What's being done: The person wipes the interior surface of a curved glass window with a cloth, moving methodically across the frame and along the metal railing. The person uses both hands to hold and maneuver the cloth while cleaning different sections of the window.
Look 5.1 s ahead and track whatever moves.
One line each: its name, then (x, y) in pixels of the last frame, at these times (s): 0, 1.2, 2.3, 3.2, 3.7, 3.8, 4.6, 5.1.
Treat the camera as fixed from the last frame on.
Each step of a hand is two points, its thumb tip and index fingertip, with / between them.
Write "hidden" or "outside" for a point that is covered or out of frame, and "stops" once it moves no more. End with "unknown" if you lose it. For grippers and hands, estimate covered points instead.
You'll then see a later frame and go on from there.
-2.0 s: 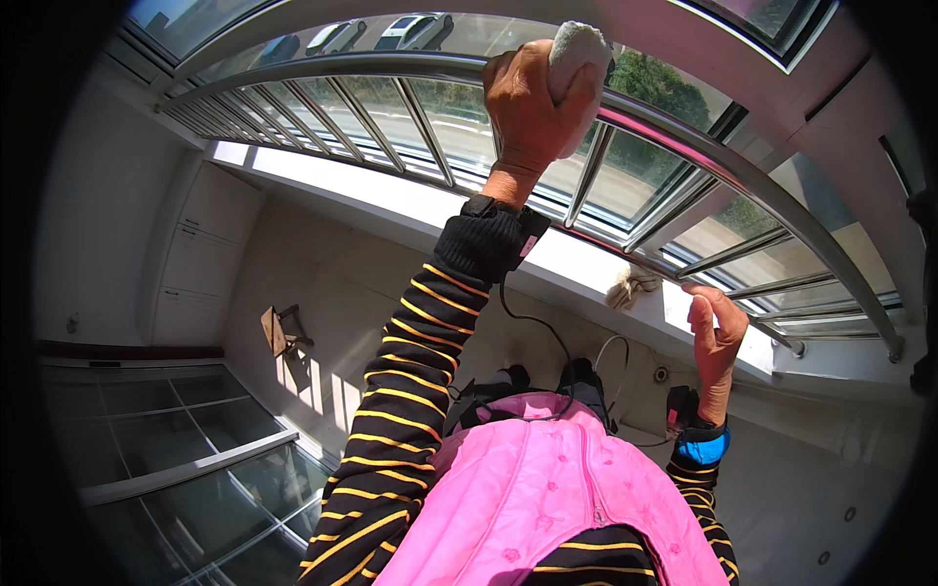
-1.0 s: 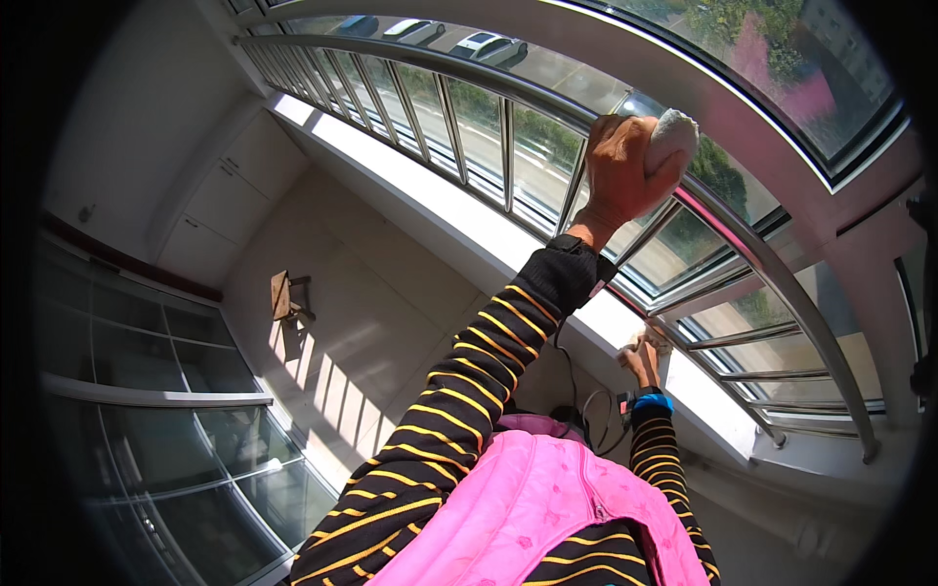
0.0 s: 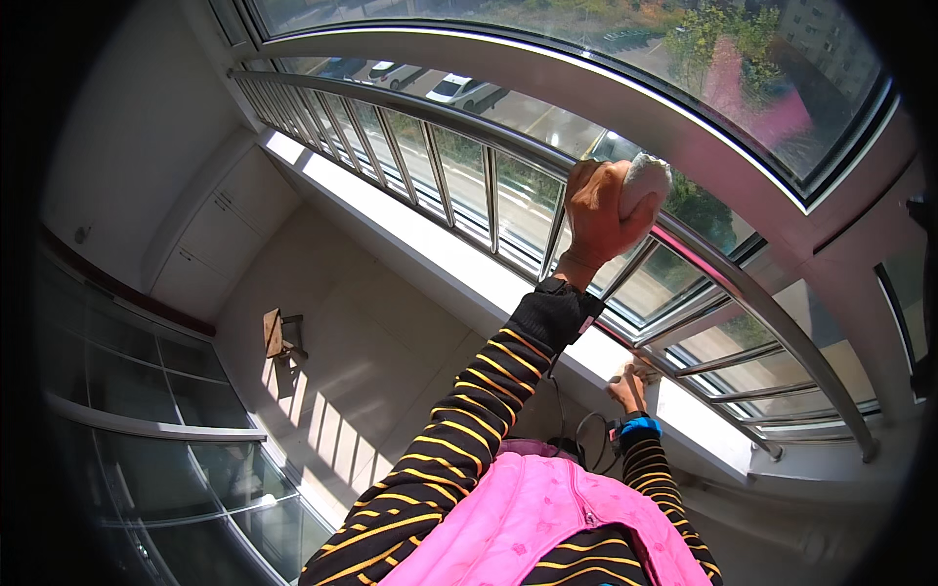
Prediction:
folded white towel: (646, 189) (635, 192) (634, 192) (634, 194) (629, 191) stops
crumpled beige rag: (640, 371) (644, 372) (644, 372) (675, 401) (626, 369) (619, 365) (823, 358) (839, 400)
left hand: (655, 195)/(636, 170) (645, 193)/(625, 166) (644, 193)/(627, 167) (645, 198)/(626, 169) (641, 196)/(622, 168) (640, 196)/(620, 166) (634, 187)/(616, 161) (634, 189)/(617, 162)
right hand: (610, 384)/(628, 367) (612, 378)/(627, 364) (613, 378)/(625, 366) (650, 414)/(657, 401) (608, 379)/(607, 371) (609, 375)/(606, 362) (765, 355)/(793, 341) (827, 414)/(835, 414)

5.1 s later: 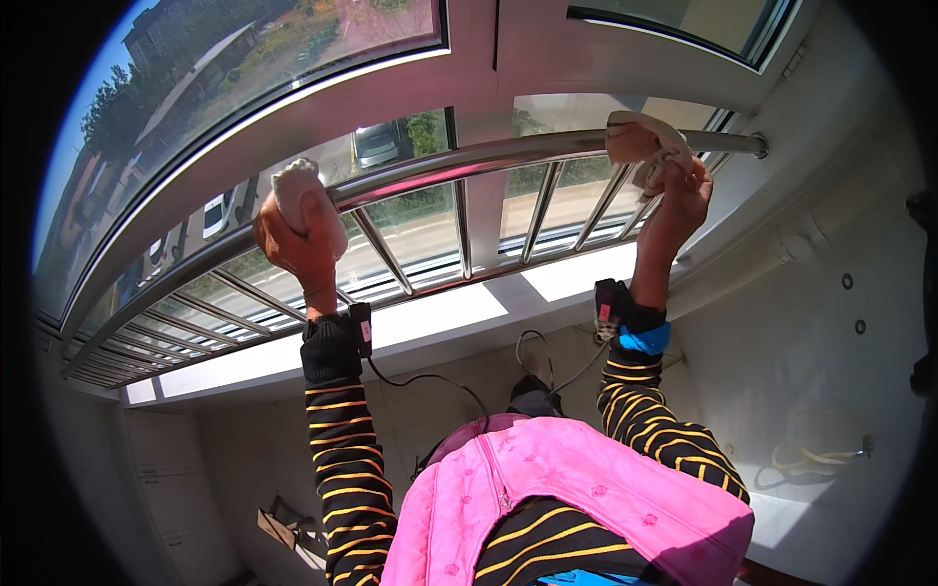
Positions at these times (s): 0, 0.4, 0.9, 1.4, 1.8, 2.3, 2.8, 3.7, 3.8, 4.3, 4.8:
folded white towel: (306, 202) (300, 203) (300, 202) (291, 208) (438, 184) (503, 220) (507, 222) (518, 239) stops
crumpled beige rag: (648, 146) (651, 169) (632, 164) (605, 203) (582, 244) (722, 190) (718, 173) (681, 215) (681, 207) (666, 169) (617, 230)
left hand: (312, 191)/(286, 187) (302, 194)/(276, 190) (299, 192)/(276, 192) (287, 191)/(262, 196) (448, 184)/(413, 170) (493, 205)/(476, 204) (488, 201)/(472, 200) (513, 218)/(489, 216) stops
right hand: (668, 164)/(678, 156) (648, 174)/(652, 170) (610, 167)/(640, 162) (587, 204)/(614, 186) (568, 248)/(577, 241) (728, 199)/(735, 196) (707, 173)/(718, 173) (676, 217)/(678, 215) (679, 212)/(682, 208) (655, 173)/(665, 167) (610, 243)/(621, 232)

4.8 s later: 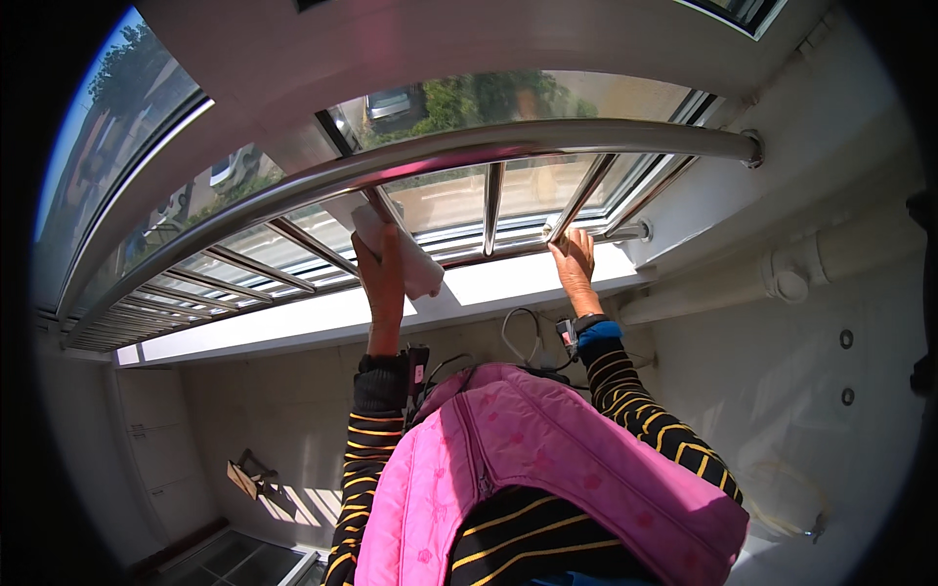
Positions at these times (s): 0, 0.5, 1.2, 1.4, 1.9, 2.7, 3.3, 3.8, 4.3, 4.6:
folded white towel: (403, 253) (405, 257) (413, 267) (415, 271) (418, 278) (404, 208) (425, 291) (281, 275) (342, 250) (368, 279)
crumpled beige rag: (558, 230) (532, 269) (498, 174) (482, 232) (474, 246) (485, 99) (411, 164) (409, 164) (407, 161) (405, 157)
left hand: (388, 228)/(374, 222) (392, 230)/(379, 224) (403, 239)/(390, 241) (406, 244)/(394, 247) (410, 253)/(392, 252) (414, 200)/(365, 182) (437, 293)/(418, 276) (268, 265)/(253, 248) (348, 235)/(316, 236) (369, 261)/(345, 261)
right hand: (548, 244)/(563, 233) (540, 262)/(540, 258) (495, 213)/(510, 177) (493, 243)/(491, 218) (496, 255)/(485, 238) (498, 136)/(490, 98) (408, 124)/(411, 113) stops

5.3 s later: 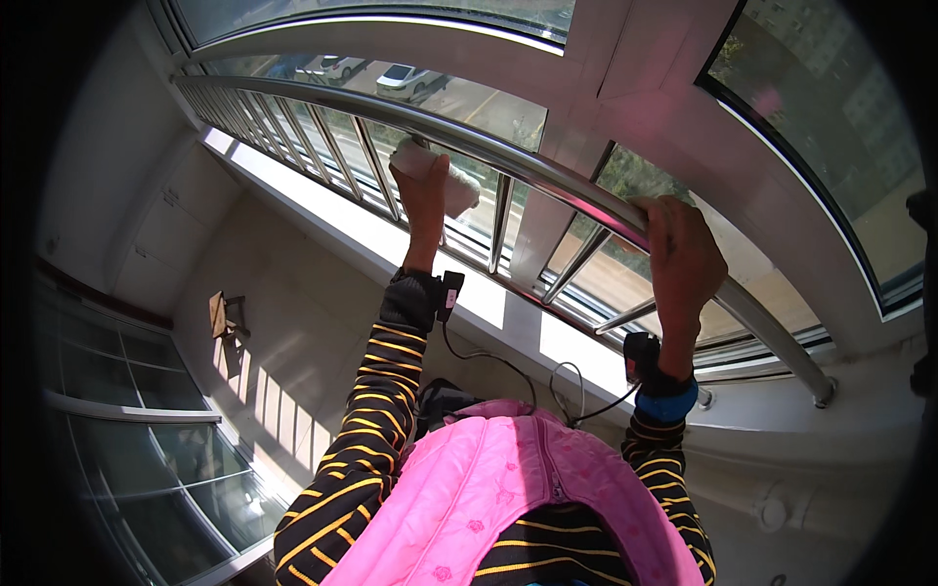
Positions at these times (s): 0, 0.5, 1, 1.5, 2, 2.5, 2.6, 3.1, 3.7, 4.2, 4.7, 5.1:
folded white towel: (440, 177) (448, 263) (366, 196) (377, 173) (418, 240) (352, 182) (341, 163) (349, 142) (370, 180) (373, 203) (306, 124) (314, 144)
crumpled beige rag: (645, 207) (642, 206) (641, 205) (640, 204) (623, 194) (604, 183) (532, 146) (400, 102) hidden hidden hidden hidden
left hand: (439, 156)/(402, 149) (453, 241)/(435, 235) (361, 175)/(340, 176) (376, 148)/(354, 142) (426, 224)/(410, 216) (343, 163)/(326, 167) (330, 143)/(313, 148) (354, 129)/(332, 126) (382, 174)/(361, 166) (381, 193)/(366, 188) (311, 106)/(287, 109) (321, 125)/(299, 129)
right hand: (657, 211)/(655, 203) (651, 208)/(660, 203) (654, 209)/(665, 200) (645, 209)/(661, 205) (655, 211)/(664, 202) (605, 180)/(603, 167) (540, 152)/(541, 139) (397, 113)/(395, 91) (343, 119)/(323, 88) (340, 109)/(331, 80) (332, 104)/(325, 82) (332, 101)/(322, 83)

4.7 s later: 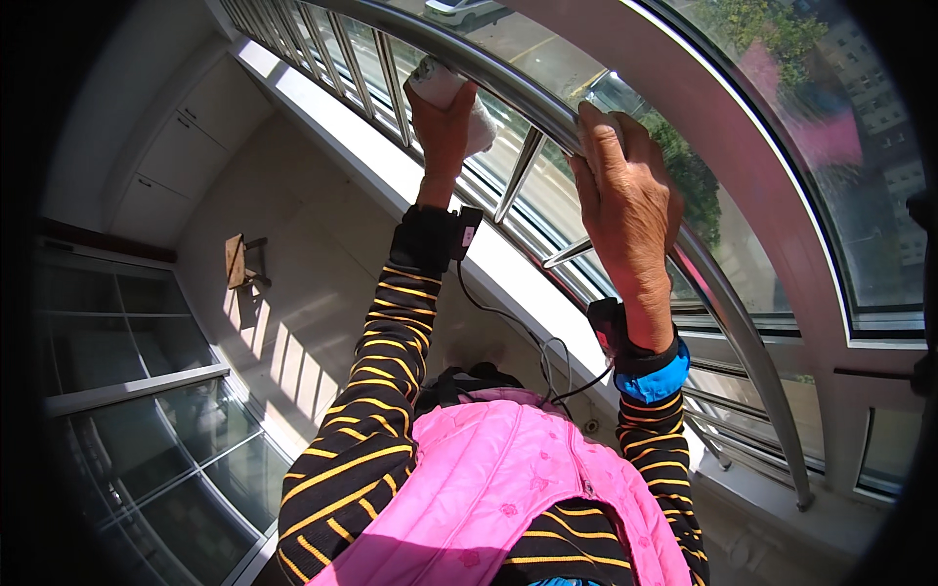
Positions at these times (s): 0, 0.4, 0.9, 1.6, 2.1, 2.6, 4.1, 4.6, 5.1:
folded white towel: (456, 107) (451, 132) (452, 175) (411, 164) (402, 73) (412, 106) (356, 47) (366, 76) (378, 120)
left hand: (476, 85)/(422, 68) (471, 110)/(427, 99) (466, 159)/(433, 148) (424, 153)/(405, 139) (409, 47)/(393, 37) (429, 89)/(400, 77) (370, 23)/(335, 20) (380, 53)/(352, 51) (388, 102)/(371, 97)
right hand: (581, 155)/(587, 116) (584, 150)/(581, 114) (585, 158)/(579, 118) (612, 184)/(614, 136) (618, 186)/(625, 139) (615, 193)/(627, 148) (624, 194)/(632, 154) stops

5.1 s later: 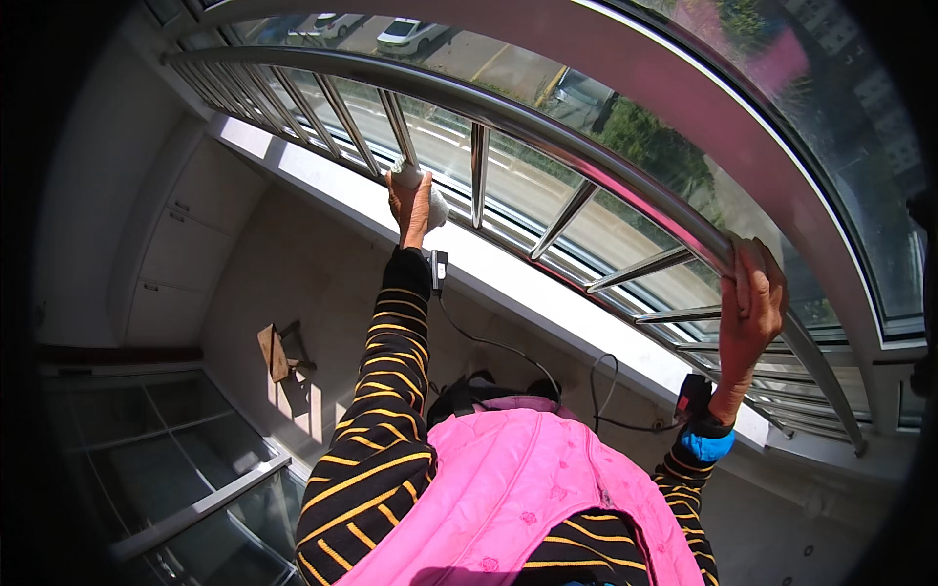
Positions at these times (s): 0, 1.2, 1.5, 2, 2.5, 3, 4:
folded white towel: (422, 196) (387, 263) (385, 255) (401, 276) (385, 269) (345, 238) (295, 276)
crumpled beige rag: hidden hidden hidden (727, 241) (733, 245) (578, 128) (488, 78)
left hand: (431, 175)/(405, 171) (395, 248)/(378, 244) (381, 235)/(380, 229) (388, 271)/(386, 255) (373, 259)/(369, 248) (333, 224)/(330, 225) (282, 266)/(284, 261)
right hand: (726, 276)/(742, 251) (722, 275)/(743, 253) (720, 272)/(740, 251) (713, 270)/(733, 249) (721, 267)/(734, 246) (565, 164)/(561, 132) (468, 93)/(483, 63)

